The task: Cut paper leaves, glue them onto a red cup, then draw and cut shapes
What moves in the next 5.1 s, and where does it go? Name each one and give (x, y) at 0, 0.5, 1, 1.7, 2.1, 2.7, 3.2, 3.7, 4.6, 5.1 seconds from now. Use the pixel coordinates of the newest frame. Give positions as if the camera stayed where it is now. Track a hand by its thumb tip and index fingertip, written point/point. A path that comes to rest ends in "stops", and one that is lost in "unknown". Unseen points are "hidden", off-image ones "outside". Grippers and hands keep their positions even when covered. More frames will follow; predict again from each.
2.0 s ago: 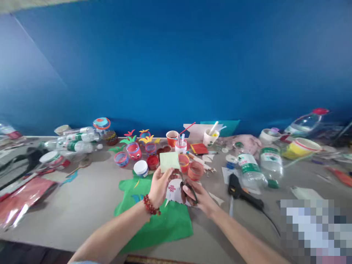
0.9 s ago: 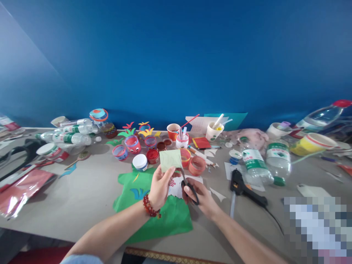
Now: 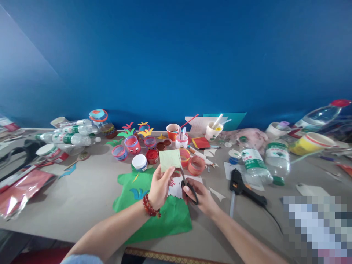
right hand: (183, 187)/(187, 194) (183, 187)/(187, 193) (184, 187)/(187, 193) (186, 188)/(191, 193) (186, 189)/(193, 193) (186, 190)/(194, 192) (187, 190)/(195, 192) stops

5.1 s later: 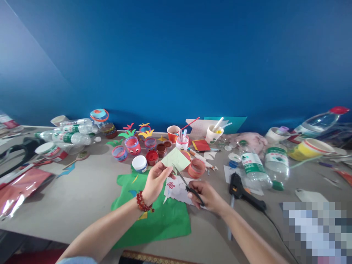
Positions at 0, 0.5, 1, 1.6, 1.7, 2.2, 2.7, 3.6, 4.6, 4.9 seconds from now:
light green paper piece: (176, 159) (176, 160) (177, 161) (177, 163) (177, 163) (172, 163) (178, 165) (178, 171) (177, 174) (177, 174)
left hand: (173, 167)/(172, 169) (172, 167)/(172, 171) (172, 167)/(174, 169) (171, 167)/(174, 167) (172, 167)/(174, 167) (169, 166)/(172, 165) (175, 173)/(174, 176) (177, 174)/(176, 174) (179, 178)/(177, 174) (179, 178)/(176, 173)
right hand: (185, 194)/(196, 196) (185, 194)/(197, 196) (185, 195)/(197, 197) (185, 196)/(198, 196) (185, 196)/(198, 196) (186, 200)/(195, 195) (186, 194)/(190, 194) (190, 196)/(189, 200) (190, 199)/(185, 202) (189, 199)/(185, 201)

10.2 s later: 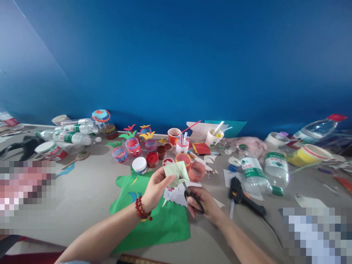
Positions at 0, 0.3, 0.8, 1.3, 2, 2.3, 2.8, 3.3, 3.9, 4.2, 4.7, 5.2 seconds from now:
left hand: (176, 175)/(176, 169) (175, 175)/(176, 169) (174, 174)/(175, 170) (174, 173)/(174, 171) (174, 173)/(170, 174) (172, 172)/(169, 173) (172, 171)/(169, 167) (173, 172)/(168, 170) (174, 174)/(172, 158) (178, 177)/(177, 171) (174, 173)/(172, 167) (173, 171)/(173, 170)

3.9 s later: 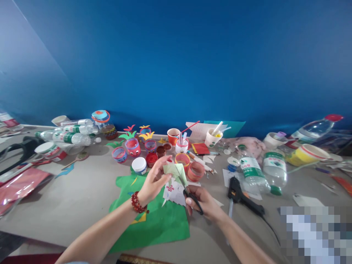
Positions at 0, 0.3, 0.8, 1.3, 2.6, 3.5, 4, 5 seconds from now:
left hand: (173, 174)/(171, 158) (178, 177)/(177, 171) (173, 173)/(172, 167) (173, 170)/(172, 170) (175, 174)/(171, 168) stops

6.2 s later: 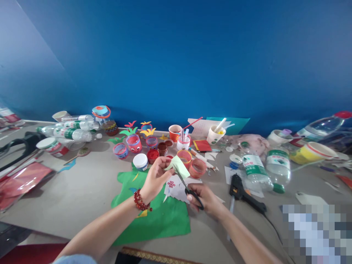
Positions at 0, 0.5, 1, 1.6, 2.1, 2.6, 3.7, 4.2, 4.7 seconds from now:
left hand: (176, 169)/(171, 163) (177, 169)/(172, 163) (177, 169)/(172, 163) (178, 170)/(173, 164) (178, 170)/(173, 164) (179, 171)/(174, 165) (176, 169)/(172, 169) stops
right hand: (187, 196)/(197, 200) (186, 196)/(195, 200) (187, 196)/(193, 201) (187, 194)/(191, 202) stops

